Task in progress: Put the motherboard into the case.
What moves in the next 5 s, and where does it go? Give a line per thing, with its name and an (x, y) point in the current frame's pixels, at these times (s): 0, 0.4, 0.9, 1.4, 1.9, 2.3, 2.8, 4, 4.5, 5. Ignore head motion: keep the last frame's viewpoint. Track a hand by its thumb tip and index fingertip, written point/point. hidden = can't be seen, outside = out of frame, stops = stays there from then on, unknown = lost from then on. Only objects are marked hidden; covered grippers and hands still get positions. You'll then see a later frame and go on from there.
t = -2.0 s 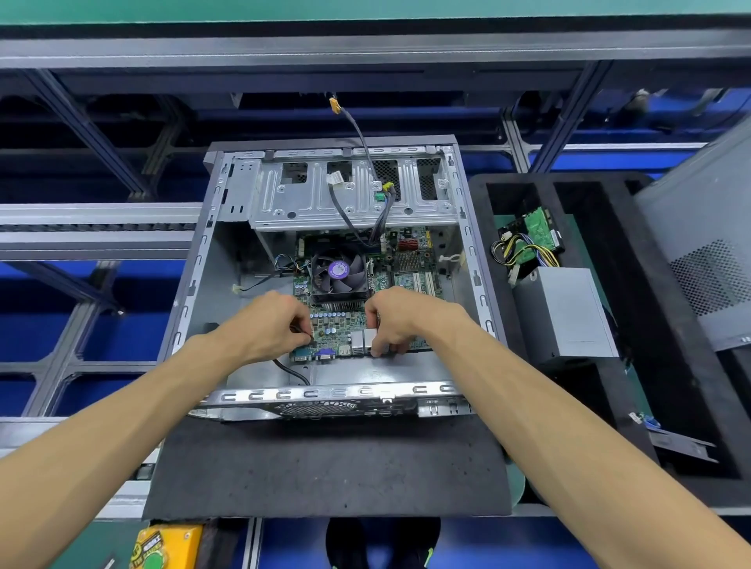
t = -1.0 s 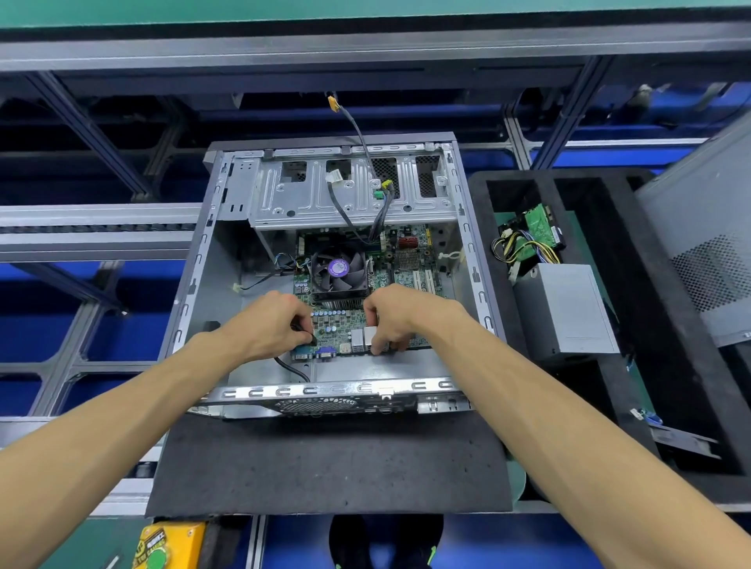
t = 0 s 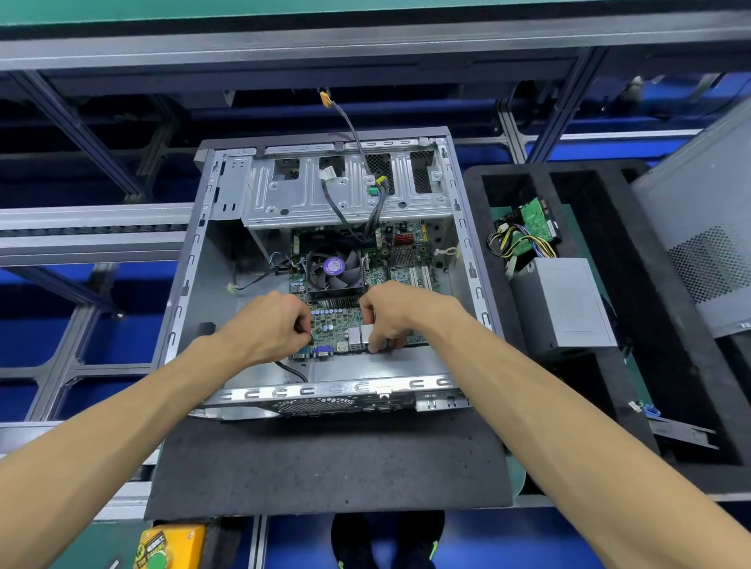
black cable with white label: (282, 365) (280, 363) (281, 361) (293, 350) (297, 350) (287, 351) (287, 351) (277, 363) stops
left hand: (305, 332)/(306, 334) (306, 332)/(305, 336) (310, 331)/(306, 333) (328, 300)/(322, 300) (328, 302)/(334, 305) (324, 301)/(325, 313) (327, 300)/(323, 319) (297, 329)/(303, 331) stops
right hand: (376, 348)/(375, 325) (376, 349)/(374, 324) (374, 350)/(374, 325) (375, 348)/(374, 326) (376, 348)/(373, 325) (367, 347)/(372, 328) (333, 298)/(338, 313) (358, 343)/(354, 324) stops

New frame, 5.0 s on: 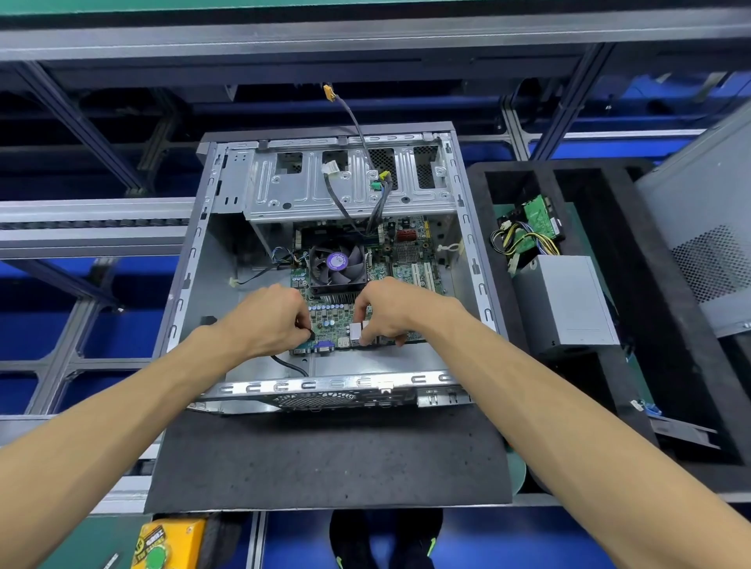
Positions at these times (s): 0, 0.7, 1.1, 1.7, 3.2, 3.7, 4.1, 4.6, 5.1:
green motherboard with CPU fan: (364, 287) (364, 287) (364, 287) (364, 286) (366, 287) (368, 283) (368, 291) (371, 294) (373, 304)
black cable with white label: (278, 360) (280, 359) (280, 359) (283, 358) (276, 346) stops
left hand: (304, 327)/(307, 331) (305, 324)/(309, 325) (305, 325)/(308, 326) (309, 327)/(309, 323) (309, 304)/(296, 315) (285, 297)/(290, 295) (288, 307)/(290, 303) (290, 314)/(289, 308) (291, 322)/(291, 320)
right hand: (364, 339)/(361, 323) (364, 339)/(362, 322) (364, 338)/(362, 323) (363, 337)/(361, 321) (400, 303)/(414, 314) (422, 281)/(429, 272) (415, 281)/(432, 273) (424, 280)/(432, 276) (423, 292)/(434, 289)

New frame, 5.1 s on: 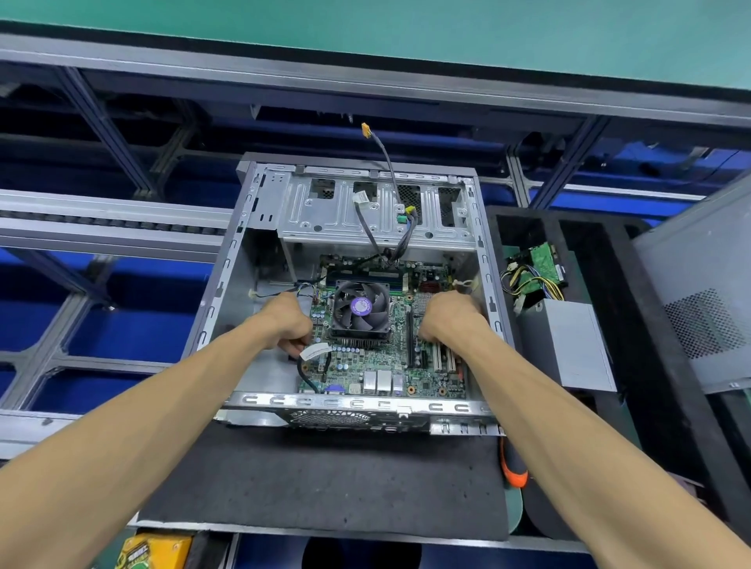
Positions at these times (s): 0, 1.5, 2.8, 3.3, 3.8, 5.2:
left hand: (304, 340)/(304, 339) (330, 331)/(313, 324) stops
right hand: (435, 323)/(445, 321) (342, 336)/(349, 278) (400, 296)/(403, 279) (412, 378)/(427, 359) (405, 380)/(426, 355) (427, 358)/(425, 352)

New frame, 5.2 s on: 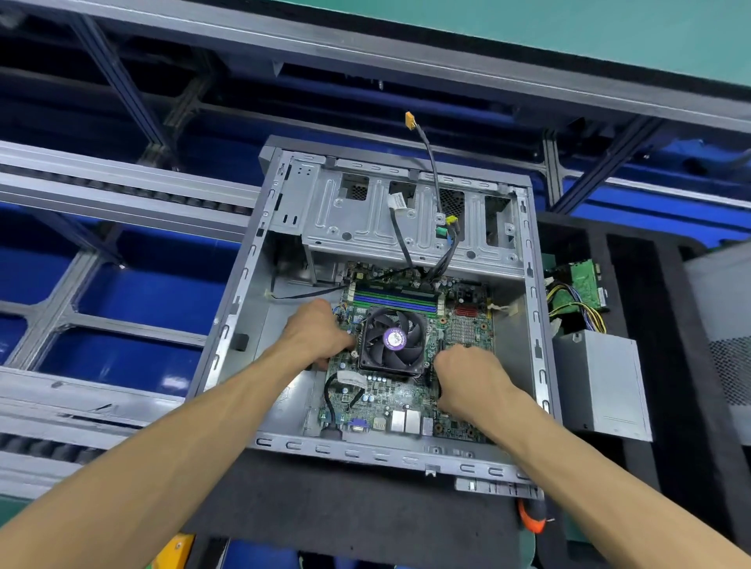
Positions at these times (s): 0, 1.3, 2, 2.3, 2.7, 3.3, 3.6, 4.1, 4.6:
left hand: (350, 340)/(333, 338) (343, 345)/(329, 343) (342, 335)/(328, 335) (341, 338)/(329, 336) (343, 338)/(333, 332) (344, 340)/(330, 338) (346, 346)/(333, 343) (345, 358)/(329, 355) (344, 361)/(326, 353)
right hand: (451, 384)/(451, 380) (448, 384)/(454, 381) (447, 379)/(452, 379) (429, 399)/(449, 374) (432, 399)/(452, 379) (447, 373)/(449, 375) (449, 380)/(449, 379) (440, 421)/(447, 389) (438, 417)/(444, 389)

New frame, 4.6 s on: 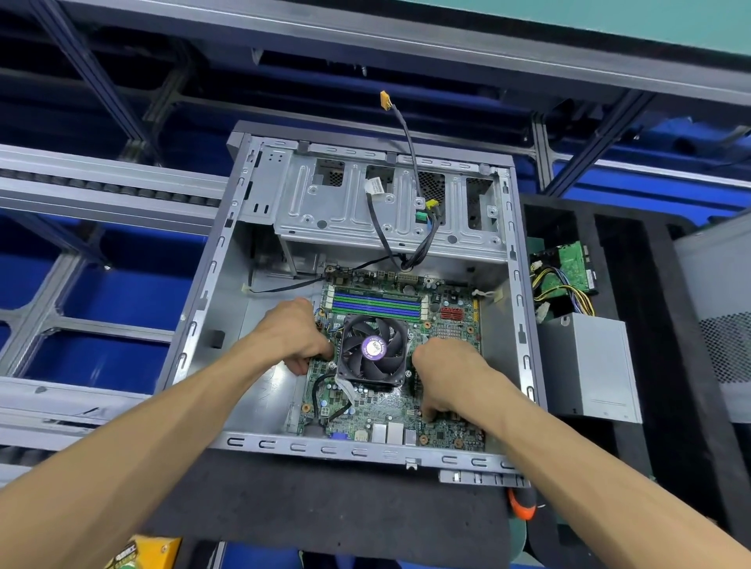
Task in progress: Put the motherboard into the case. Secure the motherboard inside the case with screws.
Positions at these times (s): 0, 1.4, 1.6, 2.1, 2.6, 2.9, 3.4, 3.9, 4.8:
orange and black screwdriver: (522, 499) (522, 499) (522, 499) (522, 499) (522, 499) (522, 499) (522, 499) (522, 499) outside
left hand: (327, 354)/(308, 347) (328, 363)/(306, 358) (327, 364)/(302, 363) (286, 312)/(315, 295) (356, 301)/(361, 312) (396, 356)/(395, 369) (375, 481)/(373, 502) outside (570, 498)/(585, 511)
right hand: (425, 407)/(430, 378) (422, 416)/(433, 384) (431, 401)/(438, 384) (445, 323)/(432, 325) (456, 291)/(445, 300) (531, 361)/(512, 375) (526, 460)/(521, 504) (558, 497)/(567, 507) outside

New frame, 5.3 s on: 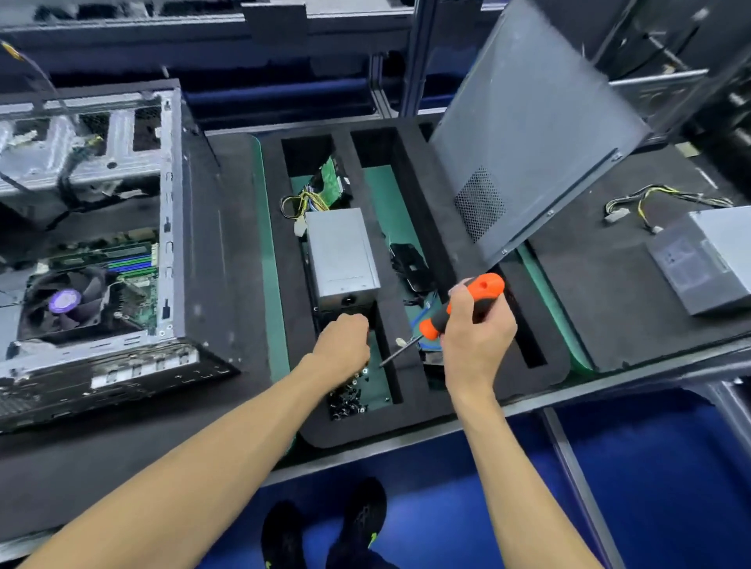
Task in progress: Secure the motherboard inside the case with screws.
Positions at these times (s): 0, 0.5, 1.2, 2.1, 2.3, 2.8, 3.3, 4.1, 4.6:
green motherboard with CPU fan: (92, 290) (92, 290) (92, 290) (92, 290) (92, 290) (92, 290) (78, 305) (81, 315) (90, 315)
orange and black screwdriver: (441, 320) (449, 303) (435, 288) (141, 179) (94, 172) (73, 169) outside outside outside
small screw: hidden hidden (343, 329) outside outside outside outside hidden hidden
left hand: (354, 345)/(357, 346) (352, 342)/(363, 339) (357, 305)/(354, 314) outside outside outside outside/(15, 274) (7, 331)/outside (11, 332)/(14, 349)
right hand: (458, 290)/(453, 299) (467, 269)/(461, 286) (468, 244)/(451, 271) (171, 124)/(164, 166) (119, 118)/(115, 160) (90, 125)/(88, 159) outside outside outside

